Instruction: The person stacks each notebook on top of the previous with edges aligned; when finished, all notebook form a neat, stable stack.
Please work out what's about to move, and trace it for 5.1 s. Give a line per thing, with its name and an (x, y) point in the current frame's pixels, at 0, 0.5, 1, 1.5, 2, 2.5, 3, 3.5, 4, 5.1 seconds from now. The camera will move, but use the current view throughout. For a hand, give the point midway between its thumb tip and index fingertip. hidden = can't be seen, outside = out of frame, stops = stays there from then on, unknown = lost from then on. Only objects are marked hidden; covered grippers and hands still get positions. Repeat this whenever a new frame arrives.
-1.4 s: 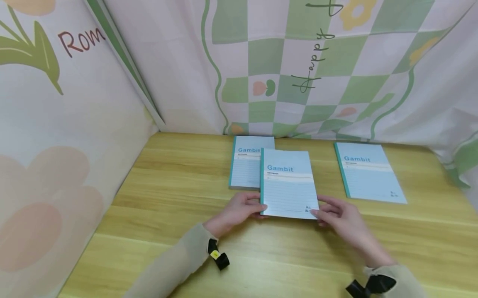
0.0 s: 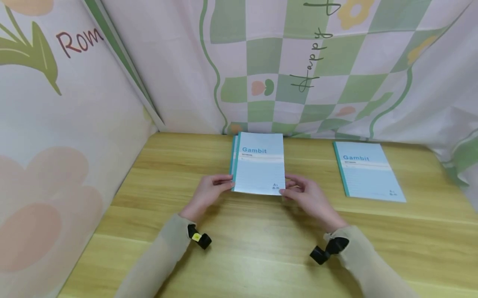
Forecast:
left hand: (244, 180) (240, 173) (241, 174) (241, 175) (240, 175) (240, 175) (240, 175) (240, 171) (263, 185) (320, 191)
right hand: (292, 182) (285, 174) (284, 175) (284, 176) (283, 176) (283, 176) (283, 176) (294, 176) (331, 183) unknown

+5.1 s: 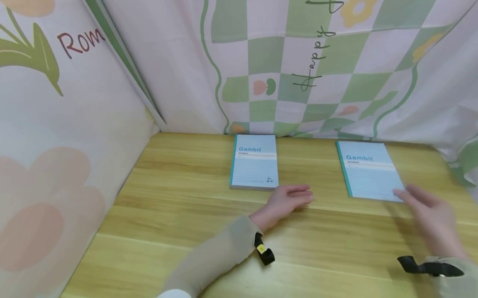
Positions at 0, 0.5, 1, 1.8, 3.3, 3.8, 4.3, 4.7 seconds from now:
light blue Gambit notebook: (371, 171) (371, 171) (371, 170) (366, 175) (350, 185) (348, 184) (341, 186) (331, 191)
left hand: (322, 191) (346, 190) (361, 188) (354, 191) (351, 199) (347, 197) (336, 203) (321, 210)

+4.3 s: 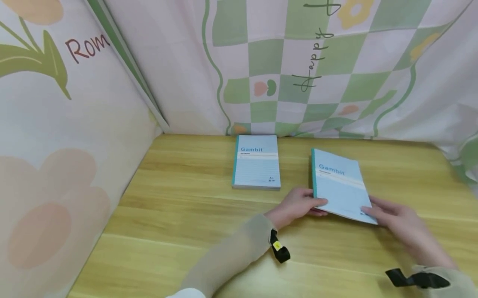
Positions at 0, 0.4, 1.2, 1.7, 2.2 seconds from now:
light blue Gambit notebook: (341, 185) (331, 189) (295, 174) (268, 159) hidden
left hand: (337, 201) (322, 209) (276, 188) (253, 177) unknown
right hand: (376, 200) (366, 203) (328, 186) (300, 172) unknown

